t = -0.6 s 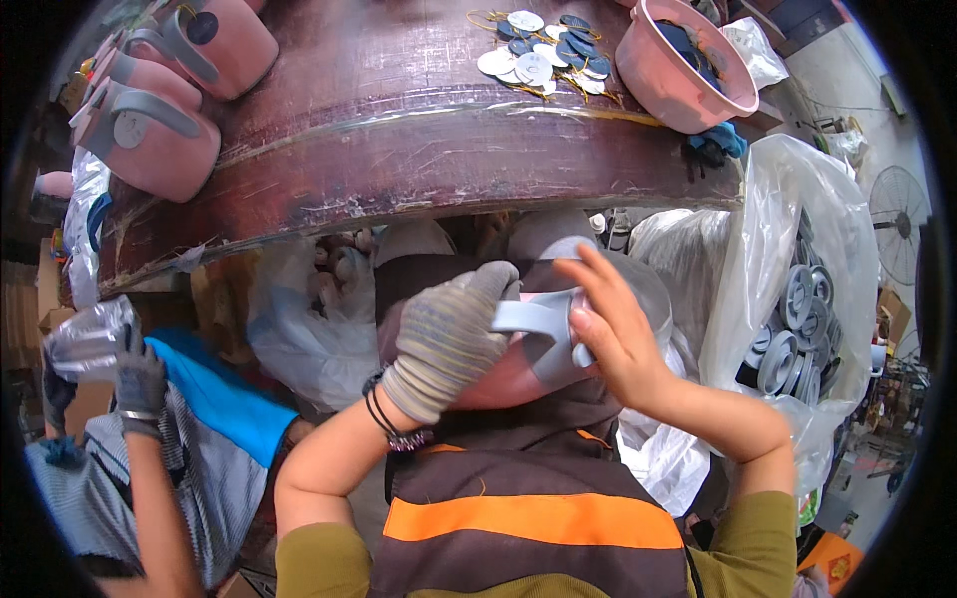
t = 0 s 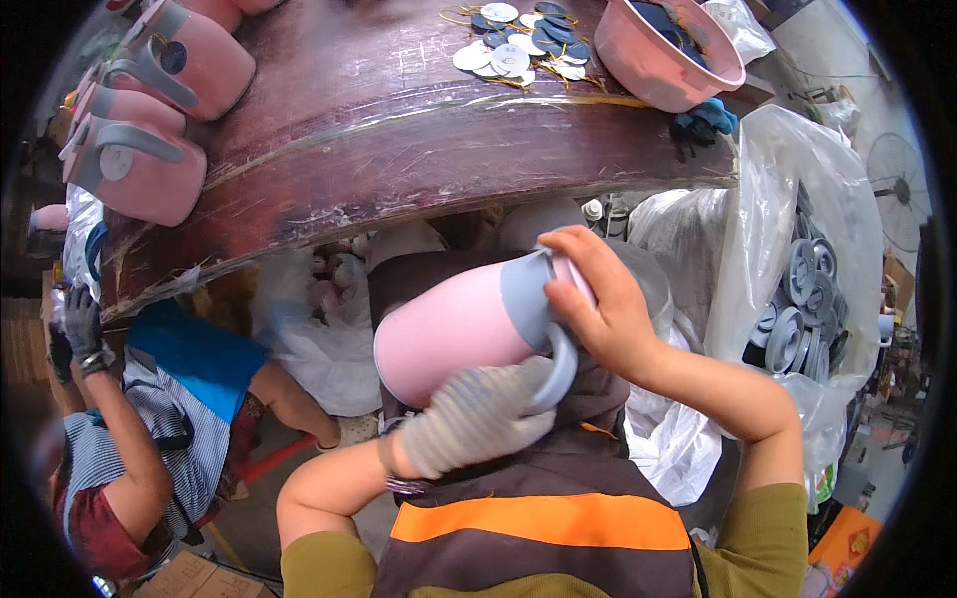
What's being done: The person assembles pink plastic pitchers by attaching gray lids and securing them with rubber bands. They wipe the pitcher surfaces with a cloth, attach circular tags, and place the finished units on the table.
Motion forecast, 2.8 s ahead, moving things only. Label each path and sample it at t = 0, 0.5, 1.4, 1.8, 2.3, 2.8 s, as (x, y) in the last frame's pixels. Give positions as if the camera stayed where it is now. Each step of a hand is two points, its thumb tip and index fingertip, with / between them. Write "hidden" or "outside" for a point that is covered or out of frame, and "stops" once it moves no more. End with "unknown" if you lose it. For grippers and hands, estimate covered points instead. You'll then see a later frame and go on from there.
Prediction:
pink pitcher with gray handle and lid: (476, 329) (436, 346) (496, 342) (493, 288) (474, 290) (483, 300)
round light gray tag: (510, 60) (510, 60) (510, 60) (510, 60) (526, 69) (533, 259)
left hand: (542, 403)/(541, 376) (441, 276)/(441, 265) (497, 362)/(503, 343) (538, 334)/(542, 313) (451, 290)/(486, 285) (487, 314)/(489, 286)
right hand: (554, 296)/(554, 249) (487, 416)/(453, 397) (561, 363)/(522, 275) (529, 199)/(495, 153) (528, 73)/(538, 63) (530, 265)/(540, 249)

